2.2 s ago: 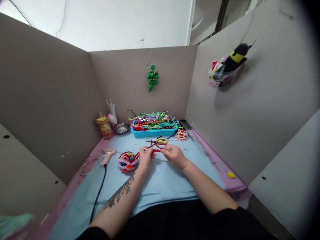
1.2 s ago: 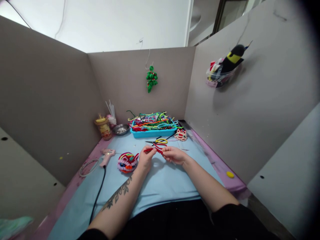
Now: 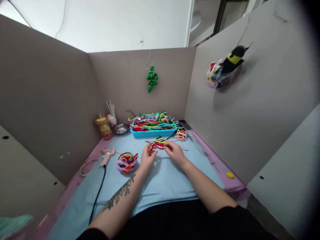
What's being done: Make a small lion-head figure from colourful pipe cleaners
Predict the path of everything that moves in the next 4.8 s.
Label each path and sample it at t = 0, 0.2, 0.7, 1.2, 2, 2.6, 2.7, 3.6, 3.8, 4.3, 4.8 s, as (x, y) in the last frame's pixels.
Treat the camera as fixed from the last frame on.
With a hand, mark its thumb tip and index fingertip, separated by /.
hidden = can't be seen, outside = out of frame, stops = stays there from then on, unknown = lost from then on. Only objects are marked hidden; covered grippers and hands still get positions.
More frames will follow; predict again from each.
left hand: (158, 152)/(154, 145) (157, 151)/(156, 146) (155, 148)/(154, 148) (153, 147)/(148, 148) (156, 149)/(153, 145) (153, 146)/(153, 151) (153, 146)/(153, 152) (158, 150)/(157, 150) (156, 148)/(155, 148) stops
right hand: (165, 147)/(164, 148) (164, 148)/(164, 149) (162, 151)/(162, 152) (161, 154)/(159, 154) (163, 150)/(163, 151) (166, 148)/(163, 150) (166, 148)/(162, 150) (162, 151)/(160, 152) (162, 150)/(160, 150) (163, 149)/(161, 150) (163, 149)/(163, 150)

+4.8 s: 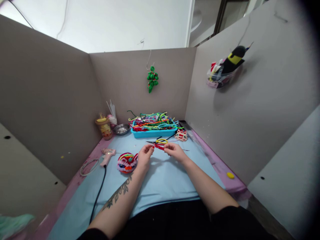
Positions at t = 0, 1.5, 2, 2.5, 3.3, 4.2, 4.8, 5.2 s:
thin metal rod: hidden (162, 149) (162, 149) (171, 143) hidden hidden hidden hidden
left hand: (154, 147)/(153, 146) (154, 147)/(150, 145) (154, 147)/(146, 143) (155, 148)/(149, 145) (159, 150)/(158, 151) (160, 151)/(159, 154) (162, 153)/(160, 156) (155, 161)/(157, 163)
right hand: (163, 149)/(164, 150) (164, 150)/(162, 149) (166, 149)/(164, 149) (170, 144)/(169, 142) (164, 148)/(164, 145) (160, 149)/(161, 150) (159, 150)/(160, 150) (162, 147)/(163, 146)

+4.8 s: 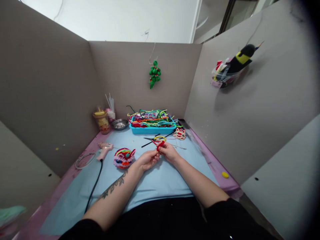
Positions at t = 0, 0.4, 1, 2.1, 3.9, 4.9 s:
colourful pipe-cleaner lion head: (124, 159) (124, 159) (123, 158) (133, 143) (137, 145) (139, 146)
coiled red pipe cleaner: (159, 146) (163, 143) (136, 146) (153, 142) (150, 140) (152, 145)
left hand: (160, 150)/(158, 153) (153, 158)/(155, 159) (128, 163)/(111, 147) (134, 146)/(130, 136) (138, 152)/(130, 136) (139, 154)/(133, 138)
right hand: (157, 147)/(158, 147) (161, 144)/(161, 143) (134, 145)/(136, 146) (152, 143)/(151, 142) (148, 150)/(150, 138) (153, 146)/(149, 143)

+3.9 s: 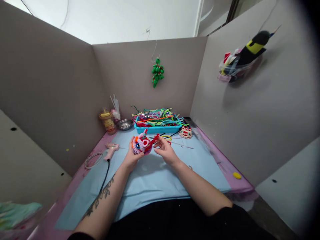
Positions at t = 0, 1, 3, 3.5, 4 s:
coiled red pipe cleaner: (155, 140) (157, 145) (155, 142) (155, 142) (156, 147)
right hand: (154, 150)/(155, 138) (158, 146)/(154, 143) (156, 145)/(157, 136) (162, 144)/(163, 134) (153, 148)/(152, 147)

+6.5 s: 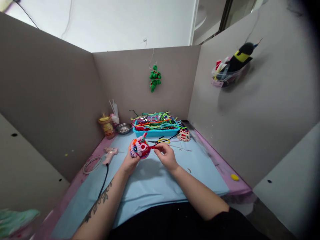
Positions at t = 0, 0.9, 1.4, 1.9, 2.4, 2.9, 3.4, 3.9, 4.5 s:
colourful pipe-cleaner lion head: (141, 150) (142, 150) (140, 148) (131, 152) (139, 146) (139, 146) (142, 148) (141, 147) (137, 145)
coiled red pipe cleaner: (153, 147) (157, 150) (153, 151) (140, 162) (151, 149) (151, 148) (152, 153) (153, 151) (151, 147)
right hand: (155, 150)/(155, 148) (153, 150)/(153, 150) (162, 147)/(156, 141) (154, 152)/(153, 147) (151, 153)/(151, 148) (153, 150)/(152, 148) (154, 151)/(155, 149) (156, 148)/(159, 145) (150, 154)/(151, 145)

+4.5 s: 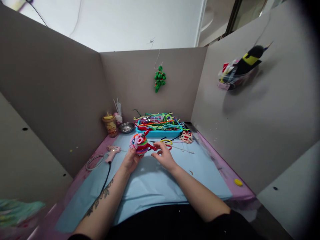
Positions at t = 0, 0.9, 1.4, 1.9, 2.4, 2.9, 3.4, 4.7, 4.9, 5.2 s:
colourful pipe-cleaner lion head: (140, 144) (144, 146) (144, 147) (144, 147) (143, 146) (145, 147) (147, 150) stops
left hand: (136, 147)/(139, 139) (140, 150)/(142, 139) (140, 151)/(142, 139) (141, 151)/(142, 139) (141, 149)/(142, 139) (141, 148)/(143, 141) (143, 150)/(145, 145) (144, 152)/(144, 147) unknown
right hand: (152, 154)/(153, 145) (155, 151)/(157, 150) (157, 150)/(157, 149) (156, 152)/(157, 148) (159, 146)/(160, 144) (153, 152)/(152, 149) (155, 152)/(153, 152) stops

